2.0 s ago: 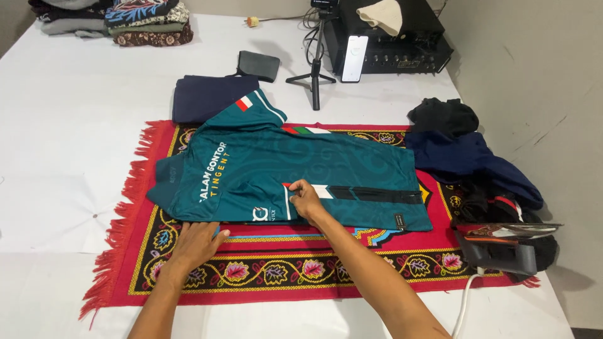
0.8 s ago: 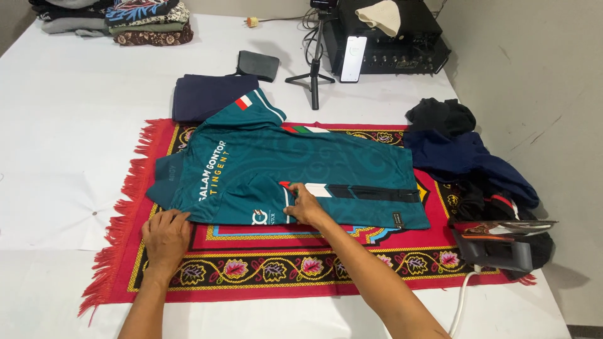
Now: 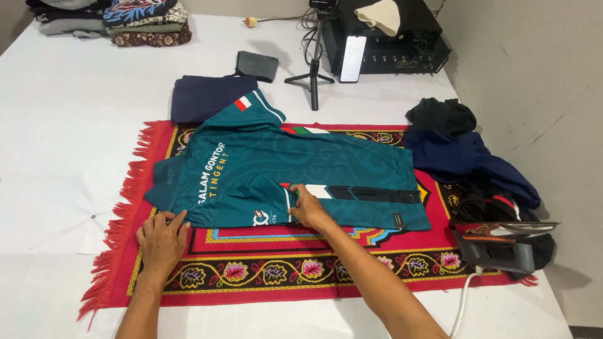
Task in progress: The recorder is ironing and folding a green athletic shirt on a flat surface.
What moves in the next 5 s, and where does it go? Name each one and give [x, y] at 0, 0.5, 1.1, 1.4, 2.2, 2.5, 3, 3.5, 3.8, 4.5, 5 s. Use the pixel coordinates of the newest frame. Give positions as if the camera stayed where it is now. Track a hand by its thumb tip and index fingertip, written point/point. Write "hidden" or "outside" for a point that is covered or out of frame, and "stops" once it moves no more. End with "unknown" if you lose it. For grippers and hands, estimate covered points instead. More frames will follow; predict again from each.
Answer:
left hand: [187, 226]/[183, 214] [232, 217]/[230, 200] [242, 223]/[235, 200] [255, 218]/[246, 194] [256, 219]/[249, 195] stops
right hand: [289, 212]/[291, 189] [290, 212]/[294, 190] [291, 209]/[294, 189] [271, 208]/[270, 186] [263, 188]/[270, 187] [268, 178]/[274, 188] [268, 197]/[272, 193] [278, 179]/[284, 182] [280, 181]/[286, 175] [287, 182]/[290, 180] [290, 182]/[294, 177]

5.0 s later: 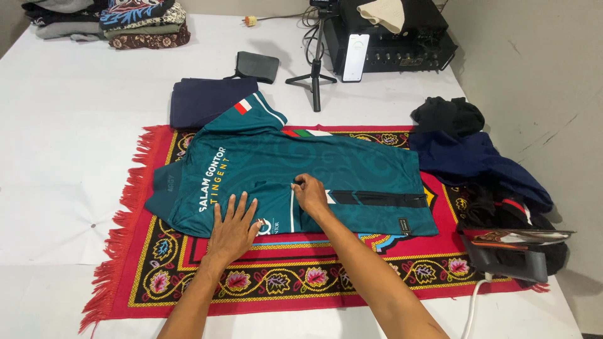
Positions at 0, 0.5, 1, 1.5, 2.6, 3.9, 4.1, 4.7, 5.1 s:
grey clothes iron: [509, 251] [509, 251] [509, 251] [509, 251] [518, 253] [289, 220] [281, 224] [332, 227] [387, 226]
left hand: [259, 225]/[254, 201] [259, 225]/[254, 202] [258, 225]/[253, 201] [290, 222]/[285, 197] [282, 216]/[281, 194] [226, 222]/[215, 203] stops
right hand: [293, 185]/[297, 180] [285, 187]/[294, 181] [300, 194]/[306, 187] [352, 218]/[363, 197] [506, 268]/[521, 284] [281, 207]/[284, 193] [268, 213]/[274, 203] [326, 209]/[334, 198] [387, 206]/[398, 202]

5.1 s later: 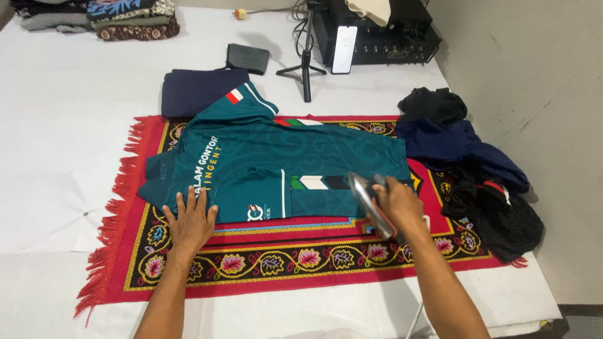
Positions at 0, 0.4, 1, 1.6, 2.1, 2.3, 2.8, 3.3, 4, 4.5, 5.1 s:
grey clothes iron: [373, 204] [353, 192] [419, 197] [382, 198] [459, 186] [475, 190] [472, 208] [477, 199] stops
left hand: [215, 207]/[201, 189] [265, 193]/[256, 170] [273, 204]/[263, 180] [271, 204]/[261, 179] [271, 203]/[262, 180] [271, 203]/[261, 181] [270, 203]/[261, 180] [270, 204]/[260, 180] [236, 141]/[228, 122] [230, 129]/[222, 103] [217, 109]/[213, 100]
right hand: [373, 186]/[383, 183] [357, 176]/[366, 170] [423, 182]/[435, 179] [383, 183]/[393, 177] [469, 183]/[483, 188] [488, 184]/[494, 192] [481, 210]/[482, 210] [481, 244]/[497, 251] [378, 135]/[379, 126] [376, 140]/[378, 135] [380, 131]/[383, 122]

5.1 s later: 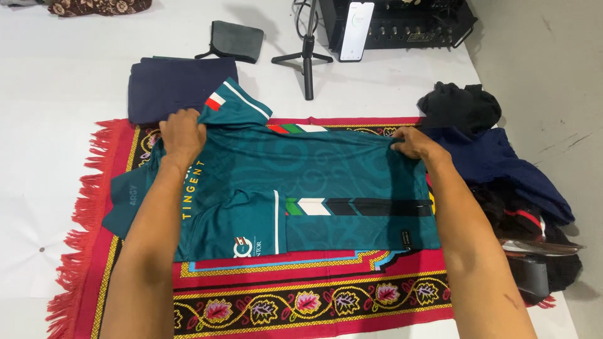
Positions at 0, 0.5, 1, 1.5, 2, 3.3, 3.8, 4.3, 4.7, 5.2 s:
left hand: [201, 125]/[196, 115] [218, 123]/[207, 101] [306, 216]/[307, 193] [306, 218]/[305, 193] [306, 218]/[307, 193] [239, 262]/[244, 234] [213, 252]/[217, 235] [214, 252]/[217, 237] [235, 252]/[238, 240] [234, 243]/[239, 239]
right hand: [392, 147]/[395, 136] [394, 135]/[396, 138] [387, 145]/[407, 152] [392, 147]/[392, 145] [394, 117]/[395, 117] [408, 250]/[405, 230] [414, 240]/[411, 230] [419, 241]/[423, 228] [425, 235]/[423, 229] [432, 240]/[426, 227]

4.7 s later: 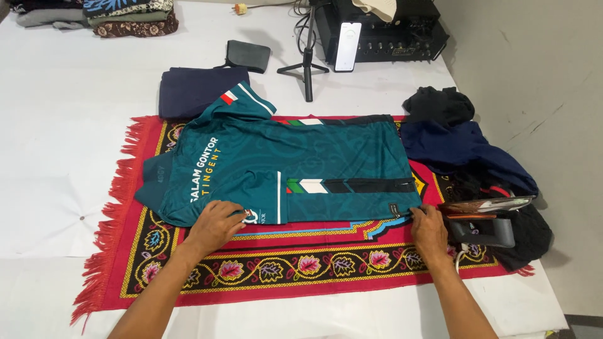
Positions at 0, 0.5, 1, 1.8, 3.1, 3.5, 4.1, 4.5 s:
left hand: [242, 226]/[245, 215] [241, 218]/[246, 214] [240, 222]/[246, 214] [233, 139]/[226, 124] [240, 108]/[230, 82] [241, 103]/[237, 92] [214, 118]/[216, 97] [193, 154]/[199, 143]
right hand: [415, 213]/[413, 208] [421, 218]/[416, 207] [424, 218]/[418, 209] [368, 136]/[372, 123] [385, 119]/[377, 108] [380, 117]/[381, 113] [393, 133]/[389, 128] [400, 150]/[398, 143]

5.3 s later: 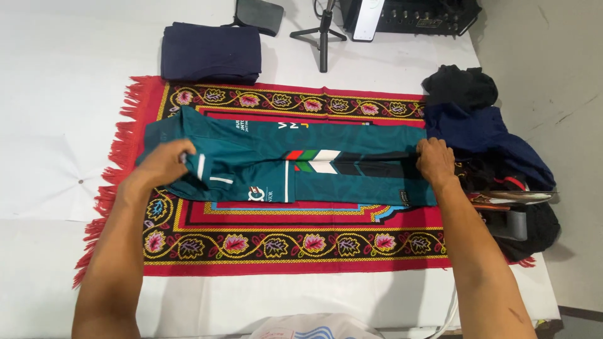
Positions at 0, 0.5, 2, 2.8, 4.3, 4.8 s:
left hand: [187, 165]/[191, 153] [186, 125]/[177, 119] [243, 142]/[240, 120] stops
right hand: [422, 154]/[420, 148] [410, 133]/[412, 129] [374, 138]/[377, 120] [389, 124]/[394, 116] [339, 147]/[338, 129] [362, 135]/[375, 118]

